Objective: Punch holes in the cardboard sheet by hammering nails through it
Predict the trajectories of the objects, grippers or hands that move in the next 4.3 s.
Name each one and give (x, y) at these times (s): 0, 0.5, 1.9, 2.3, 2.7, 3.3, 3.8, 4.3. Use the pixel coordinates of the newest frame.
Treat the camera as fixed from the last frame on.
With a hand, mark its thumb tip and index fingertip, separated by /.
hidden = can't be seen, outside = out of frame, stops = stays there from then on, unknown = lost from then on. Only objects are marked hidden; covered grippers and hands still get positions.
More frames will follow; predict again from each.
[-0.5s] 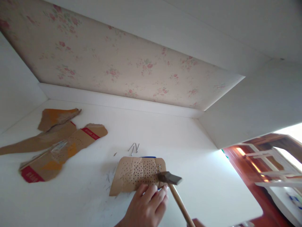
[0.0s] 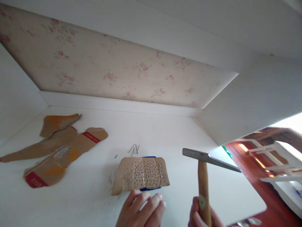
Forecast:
wooden-handled hammer: hidden (199, 180) (172, 153) (171, 153) (171, 151) (171, 154) (171, 156) (175, 154)
thin steel nail: (131, 149) (131, 149) (131, 149) (131, 149) (131, 149) (135, 146) (132, 146) (152, 153)
left hand: (159, 205)/(162, 203) (108, 170)/(99, 188) (108, 171)/(117, 158) (117, 173)/(123, 155) (120, 158)/(129, 148) (130, 150)/(132, 147) (126, 146)/(128, 146) (144, 149)/(142, 146)

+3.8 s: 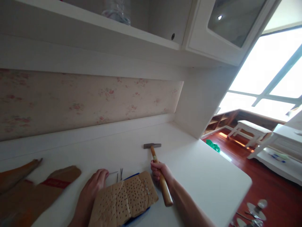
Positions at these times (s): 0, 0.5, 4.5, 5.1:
thin steel nail: (113, 173) (122, 166) hidden hidden
left hand: (106, 176)/(109, 175) (113, 164)/(114, 164) (143, 192)/(143, 164) (112, 171)/(106, 182)

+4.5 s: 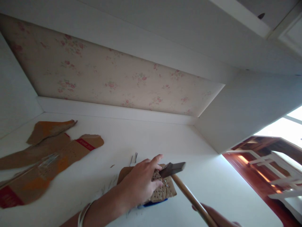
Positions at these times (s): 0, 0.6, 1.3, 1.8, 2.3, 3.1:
left hand: (160, 183)/(163, 157) (131, 152)/(123, 159) (131, 164)/(129, 167) (127, 156)/(127, 160) (128, 159)/(130, 155) (155, 165)/(157, 173)

